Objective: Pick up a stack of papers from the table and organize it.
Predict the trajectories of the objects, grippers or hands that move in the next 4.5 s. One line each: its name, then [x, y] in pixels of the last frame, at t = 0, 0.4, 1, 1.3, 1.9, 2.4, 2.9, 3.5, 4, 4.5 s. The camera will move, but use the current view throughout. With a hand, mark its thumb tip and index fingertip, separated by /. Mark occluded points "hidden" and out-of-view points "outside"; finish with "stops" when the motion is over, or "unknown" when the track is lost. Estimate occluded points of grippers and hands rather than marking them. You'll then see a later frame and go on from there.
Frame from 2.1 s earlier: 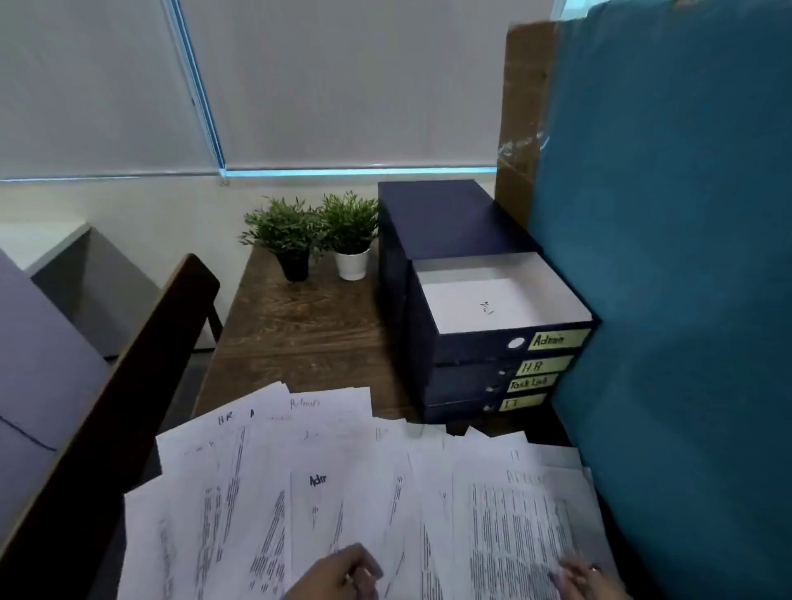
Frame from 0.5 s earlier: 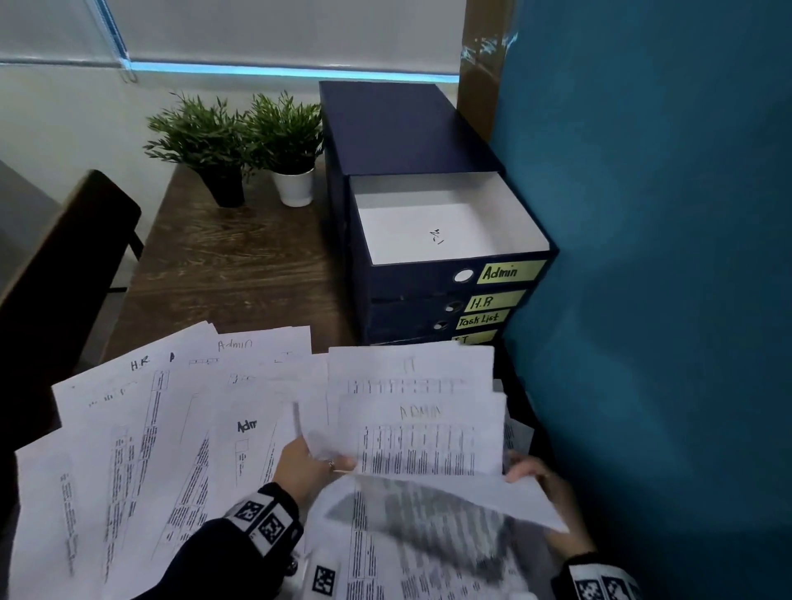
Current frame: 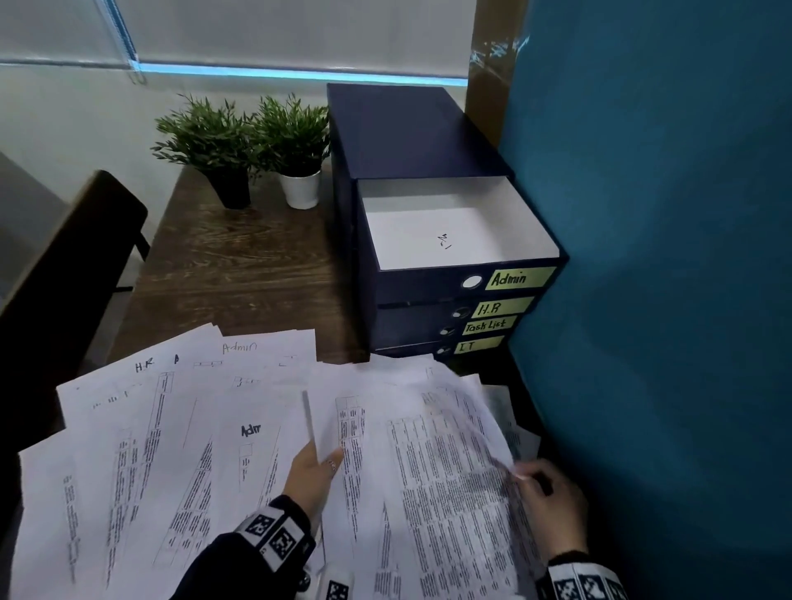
stack of Admin papers: [445, 495] [451, 502] [465, 517] [456, 501] [460, 495] [458, 493] [457, 485] [436, 486] stops
spread of loose printed papers: [223, 468] [223, 468] [223, 468] [223, 468] [223, 468] [239, 466] [233, 464] [232, 471] [226, 477] [220, 474]
left hand: [344, 449]/[339, 428] [358, 469]/[376, 425] [425, 452]/[435, 438] [405, 448]/[394, 420] [378, 454]/[358, 414] [325, 401]/[318, 402] [344, 425]/[340, 422] [314, 446]/[315, 426] [296, 430]/[307, 423] [290, 419]/[287, 401]
right hand: [517, 477]/[512, 482] [527, 489]/[525, 484] [506, 486]/[516, 486] [503, 492]/[508, 487] [507, 477]/[519, 465] [507, 473]/[525, 458] [511, 468]/[519, 456] [486, 461]/[494, 446] [487, 460]/[492, 450] [489, 461]/[490, 459]

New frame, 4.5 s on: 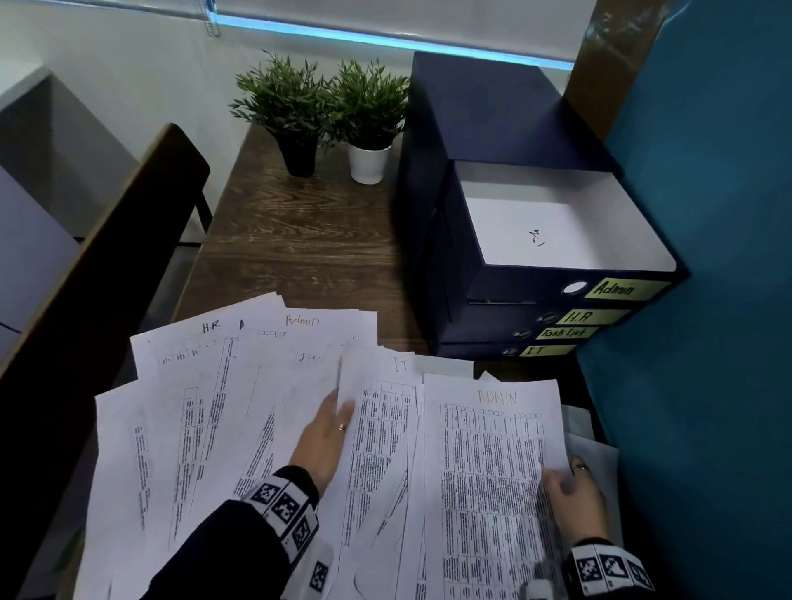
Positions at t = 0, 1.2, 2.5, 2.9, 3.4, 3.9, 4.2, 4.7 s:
stack of Admin papers: [495, 490] [495, 491] [495, 492] [489, 480] [489, 479] [490, 472] stops
left hand: [361, 404]/[354, 383] [406, 457]/[418, 451] [437, 450]/[439, 441] [399, 433]/[408, 434] [335, 431]/[297, 392] [348, 426]/[356, 412] [378, 457]/[398, 456] [324, 412]/[312, 391]

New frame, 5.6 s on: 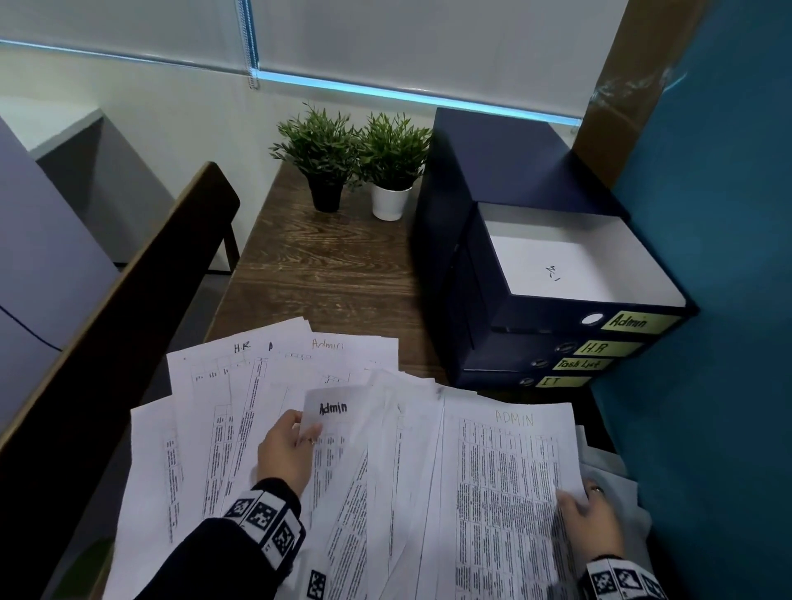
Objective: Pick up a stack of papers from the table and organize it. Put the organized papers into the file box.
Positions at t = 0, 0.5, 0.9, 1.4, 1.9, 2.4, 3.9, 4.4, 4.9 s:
stack of Admin papers: [510, 500] [505, 504] [502, 501] [412, 429] [340, 293] [364, 341] [505, 146] [529, 156] [525, 152]
spread of loose printed papers: [328, 476] [312, 484] outside stops
left hand: [317, 420]/[318, 426] [347, 480]/[368, 469] [317, 425]/[341, 407] [274, 297]/[292, 298] [257, 309]/[232, 253] [326, 407]/[311, 396] [434, 147]/[437, 141] [493, 194]/[488, 169] [492, 200]/[491, 183]
right hand: [565, 495]/[572, 490] [563, 505]/[567, 492] [564, 490]/[566, 480] [491, 385]/[489, 366] [421, 272]/[437, 253] [404, 411]/[412, 394] [579, 176]/[592, 156] [584, 202]/[599, 192] [573, 200]/[580, 191]

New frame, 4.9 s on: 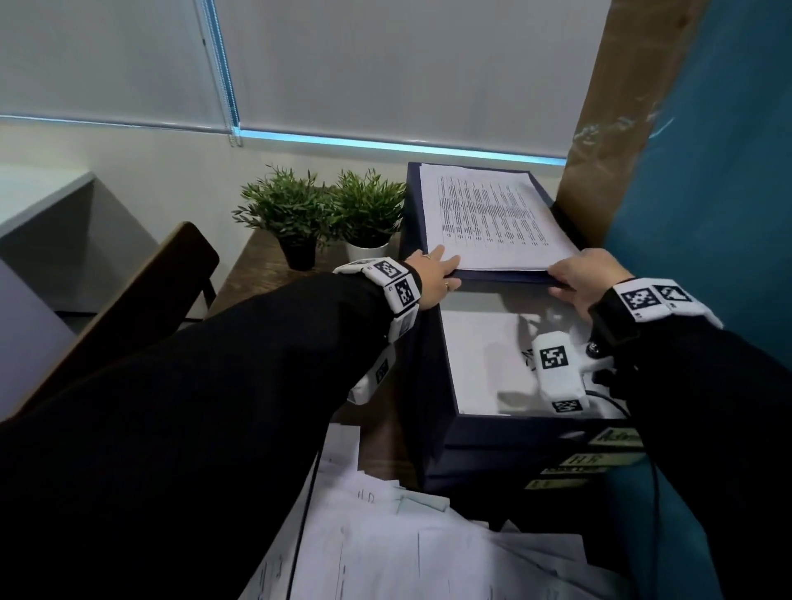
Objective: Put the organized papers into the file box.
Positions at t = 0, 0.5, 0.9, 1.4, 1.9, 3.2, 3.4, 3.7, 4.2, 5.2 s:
stack of Admin papers: hidden [309, 439] [309, 439] [309, 439] [309, 439] [289, 488] [296, 471] [293, 468] [161, 378] [329, 571]
spread of loose printed papers: [396, 544] [396, 544] [396, 544] outside outside outside outside outside outside outside
left hand: [450, 277]/[452, 255] [318, 341]/[319, 303] [197, 521]/[208, 489] [204, 512]/[212, 501] [184, 497]/[202, 491] [197, 542]/[230, 471] [215, 524]/[244, 491] [221, 520]/[240, 496] [15, 374]/[26, 342] [49, 598]/[54, 559]
right hand: [548, 271]/[555, 263] [485, 204]/[488, 198] [334, 465]/[324, 457] [322, 578]/[311, 578] [229, 498]/[235, 444] [308, 496]/[287, 501] [314, 501]/[288, 502] [296, 501]/[276, 499] [264, 442]/[309, 391] [344, 591]/[373, 566]

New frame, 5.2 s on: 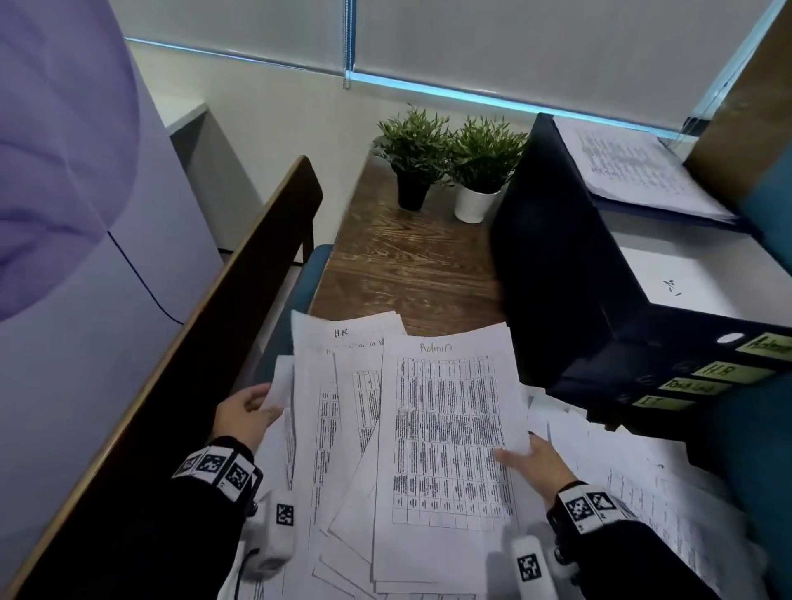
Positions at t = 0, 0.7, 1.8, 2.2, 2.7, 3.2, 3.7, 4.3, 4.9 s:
stack of Admin papers: [448, 452] [441, 449] [436, 450] [440, 448] [440, 448] [468, 445] [466, 434] [469, 450] [469, 437]
spread of loose printed papers: [340, 464] [328, 473] [359, 428] [372, 412] [356, 434] [407, 407] [378, 411] [419, 394] [375, 400]
left hand: [276, 417]/[270, 394] [281, 393]/[285, 389] [356, 430]/[353, 389] [369, 430]/[369, 398] [366, 410]/[357, 387] [398, 427]/[418, 414] [380, 389]/[376, 375] [395, 414]/[415, 401] [345, 316]/[390, 354]
right hand: [494, 448]/[506, 440] [483, 444]/[493, 436] [483, 445]/[497, 441] [485, 446]/[495, 441] [482, 443]/[500, 439] [516, 450]/[524, 449] [513, 445]/[523, 446] [509, 443]/[531, 448] [517, 448]/[539, 452]

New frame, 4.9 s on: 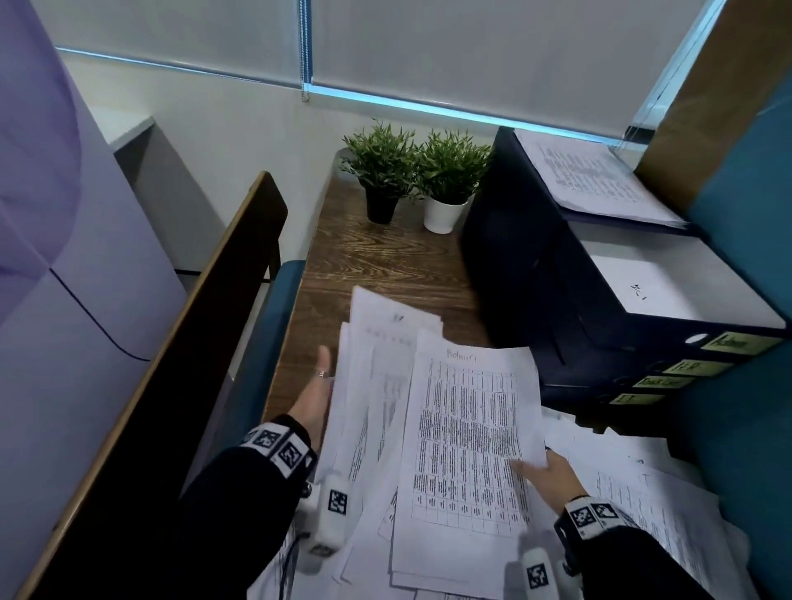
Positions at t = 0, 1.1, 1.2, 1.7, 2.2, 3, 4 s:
stack of Admin papers: [465, 458] [473, 455] [476, 453] [478, 454] [533, 343] [460, 478] [429, 373]
spread of loose printed papers: [371, 433] [390, 440] [393, 448] [424, 487] stops
left hand: [330, 345]/[378, 379] [371, 376]/[365, 367] [378, 349]/[371, 340] [361, 240]/[341, 211] [354, 41]/outside [381, 451]/[367, 426] [373, 367]/[373, 337]
right hand: [510, 460]/[530, 460] [516, 456]/[542, 452] [520, 456]/[550, 450] [527, 458]/[531, 454] [583, 368]/[569, 360] [510, 480]/[519, 461] [495, 388]/[494, 362]

